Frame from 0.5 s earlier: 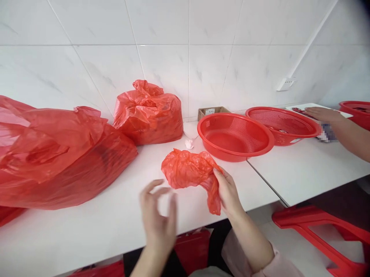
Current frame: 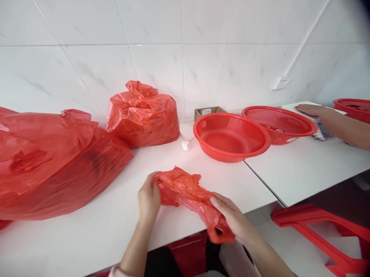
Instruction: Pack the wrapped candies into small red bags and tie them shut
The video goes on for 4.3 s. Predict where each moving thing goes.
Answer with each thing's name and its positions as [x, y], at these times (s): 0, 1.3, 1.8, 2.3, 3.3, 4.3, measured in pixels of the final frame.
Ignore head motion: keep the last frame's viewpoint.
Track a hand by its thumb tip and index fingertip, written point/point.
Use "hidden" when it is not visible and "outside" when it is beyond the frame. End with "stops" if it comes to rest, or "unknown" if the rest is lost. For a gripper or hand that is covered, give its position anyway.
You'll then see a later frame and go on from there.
small red plastic bag: [190, 197] [202, 170] [240, 169] [229, 175] [193, 198] [174, 185]
red plastic colander basket: [279, 125] hidden [331, 99] [238, 162] [233, 144] [233, 144]
red plastic colander basket: [231, 136] [231, 136] [258, 129] [277, 120] stops
left hand: [157, 180]/[159, 173] [205, 150]/[199, 144] [240, 154]/[230, 142] unknown

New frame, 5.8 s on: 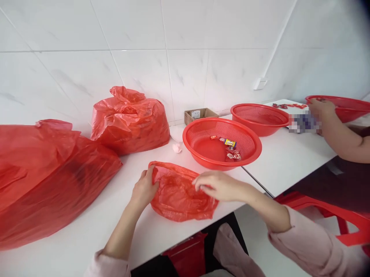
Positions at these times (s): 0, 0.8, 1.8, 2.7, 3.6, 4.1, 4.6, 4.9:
small red plastic bag: [180, 193] [183, 196] [183, 196] [185, 187] [185, 187] [184, 188] [184, 188] [181, 188]
pair of red wrapped candies: [222, 139] [224, 140] [176, 184] [179, 183] stops
handful of red and white wrapped candies: [231, 154] [231, 154] [231, 154] [231, 154] [230, 156] [230, 157] [200, 157] [185, 179]
left hand: [155, 179]/[154, 165] [161, 181]/[159, 169] stops
right hand: [205, 183]/[198, 189] [222, 143]/[223, 142] [178, 188]/[170, 190] [218, 136]/[214, 133] [182, 159]/[175, 156] [230, 163]/[227, 159] [194, 162]/[197, 164] [184, 174]/[179, 170]

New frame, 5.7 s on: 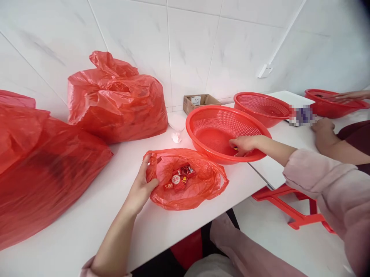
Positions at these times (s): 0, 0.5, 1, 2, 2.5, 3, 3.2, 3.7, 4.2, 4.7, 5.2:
small red plastic bag: [185, 180] [185, 180] [185, 182] [182, 180] [185, 182] [185, 188] [177, 201] [192, 192] [138, 227] [135, 192] [134, 200]
yellow and red candy packets: [233, 139] [230, 136] [189, 150] [177, 172] [177, 172] hidden hidden hidden hidden hidden hidden
left hand: [160, 177]/[150, 154] [160, 177]/[151, 154] [161, 177]/[150, 154] [153, 175]/[136, 155] [149, 180]/[138, 168] [100, 171]/[100, 178] [65, 134]/[63, 144] [116, 151]/[132, 171] [98, 135]/[135, 114] [67, 147]/[92, 123] [141, 140]/[142, 150]
right hand: [239, 158]/[233, 150] [227, 134]/[226, 134] [180, 152]/[176, 151] [244, 167]/[238, 157] [237, 175]/[236, 161] [244, 137]/[245, 128] [234, 87]/[238, 72] [214, 61]/[204, 48] [174, 76]/[176, 80] [201, 143]/[197, 142] [79, 139]/[66, 129]

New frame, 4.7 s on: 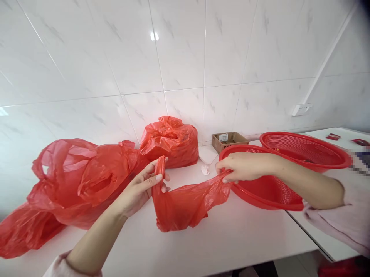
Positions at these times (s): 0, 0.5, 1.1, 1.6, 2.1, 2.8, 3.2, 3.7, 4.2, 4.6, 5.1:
small red plastic bag: [184, 205] [186, 207] [183, 206] [191, 201] [190, 208] [196, 220] [197, 225] [198, 229] [195, 218] [199, 219] [197, 229]
left hand: [163, 174]/[168, 162] [191, 175]/[188, 179] [189, 170]/[189, 182] [177, 181]/[187, 176] [169, 192]/[176, 182] [178, 198]/[181, 189] [184, 214]/[187, 203] [185, 217]/[188, 210] [171, 222]/[178, 217] [185, 253]/[190, 266] [202, 206]/[202, 207]
right hand: [226, 180]/[223, 179] [173, 173]/[166, 168] [194, 181]/[194, 181] [191, 173]/[182, 175] [206, 188]/[209, 193] [201, 194]/[201, 187] [200, 206]/[201, 193] [198, 219]/[197, 202] [212, 185]/[214, 184] [205, 178]/[209, 176] [185, 180]/[184, 180]

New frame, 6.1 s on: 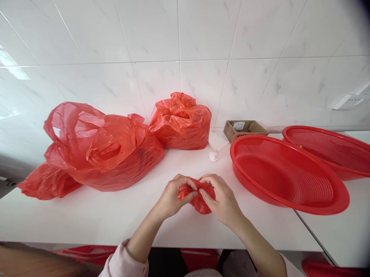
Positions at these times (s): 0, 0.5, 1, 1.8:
small red plastic bag: [199, 197] [189, 209] [183, 216] [191, 215]
left hand: [195, 193]/[196, 190] [184, 188]/[190, 183] [184, 186]/[186, 182] [195, 194]/[198, 192]
right hand: [205, 189]/[202, 186] [195, 195]/[191, 189] [191, 197]/[187, 193] [203, 198]/[200, 199]

